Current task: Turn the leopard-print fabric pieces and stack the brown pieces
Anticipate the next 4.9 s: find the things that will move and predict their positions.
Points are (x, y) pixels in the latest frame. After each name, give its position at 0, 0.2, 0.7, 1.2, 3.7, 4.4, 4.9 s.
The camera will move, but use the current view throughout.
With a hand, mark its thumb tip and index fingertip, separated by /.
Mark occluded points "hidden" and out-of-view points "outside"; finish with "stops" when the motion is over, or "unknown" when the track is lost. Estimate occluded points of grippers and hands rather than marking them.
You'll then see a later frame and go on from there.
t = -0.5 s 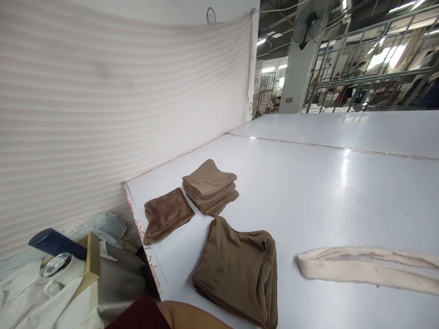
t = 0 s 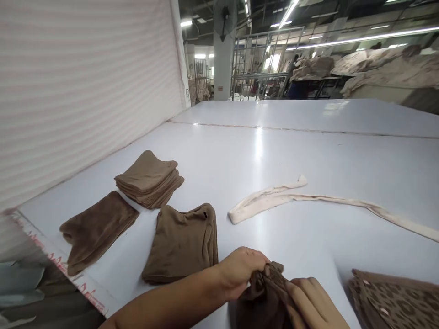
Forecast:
brown fabric piece with leopard-print inside: (264, 297) (289, 312) (275, 317) (277, 323) (329, 286) (285, 277) (306, 275)
left hand: (267, 274)/(270, 273) (274, 284)/(277, 285) (278, 284)/(273, 293) (285, 296)/(291, 305) (347, 264)/(340, 241) (296, 237)/(284, 254) (301, 272)/(291, 274)

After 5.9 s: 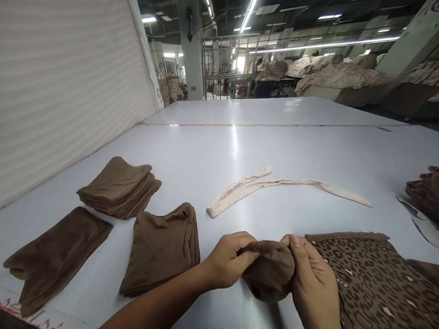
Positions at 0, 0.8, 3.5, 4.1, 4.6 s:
brown fabric piece with leopard-print inside: (270, 270) (262, 280) (258, 272) (264, 249) (264, 248)
left hand: (261, 254)/(261, 264) (270, 250)/(263, 264) (241, 279)/(234, 282) (236, 215)/(228, 210) (247, 244)/(239, 245)
right hand: (288, 239)/(280, 249) (270, 261)/(270, 279) unknown

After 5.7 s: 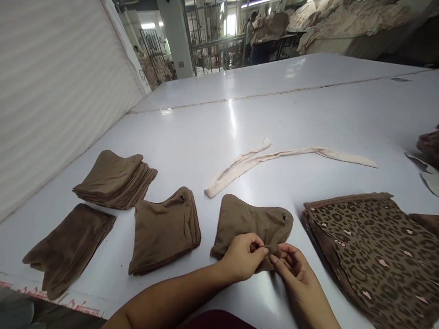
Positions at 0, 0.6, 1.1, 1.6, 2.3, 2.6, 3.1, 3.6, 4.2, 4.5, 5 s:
brown fabric piece with leopard-print inside: (251, 226) (255, 227) (264, 237) (257, 238) (259, 260) (259, 253) (251, 249) (258, 255) (256, 252) (257, 252) (266, 233)
left hand: (267, 249)/(265, 252) (261, 234)/(261, 249) (264, 242)/(260, 246) (268, 249)/(273, 263) (273, 262)/(269, 275) (270, 258)/(273, 266) (278, 274)/(271, 280) (262, 257)/(275, 264) (269, 265)/(282, 265) (270, 268)/(282, 266) (296, 261)/(305, 245)
right hand: (275, 253)/(280, 246) (271, 249)/(265, 244) (276, 249)/(278, 258) (286, 264)/(280, 247) (280, 274)/(268, 268) (282, 267)/(278, 260) (283, 267)/(280, 274) (283, 268)/(279, 260) (293, 280)/(285, 282) (293, 281)/(282, 273) (304, 257)/(298, 247)

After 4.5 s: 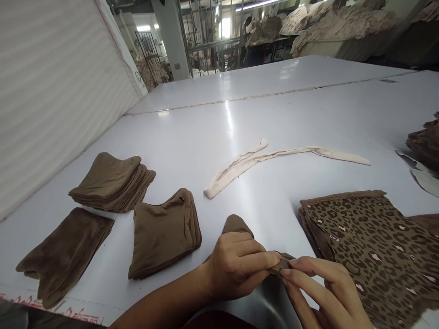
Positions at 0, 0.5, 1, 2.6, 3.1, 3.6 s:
brown fabric piece with leopard-print inside: (257, 250) (266, 231) (367, 283) outside outside outside
left hand: (271, 266)/(282, 264) (296, 258)/(305, 242) (406, 283)/(390, 271) outside outside outside
right hand: (293, 278)/(283, 270) (303, 254)/(297, 244) outside/(417, 283) unknown

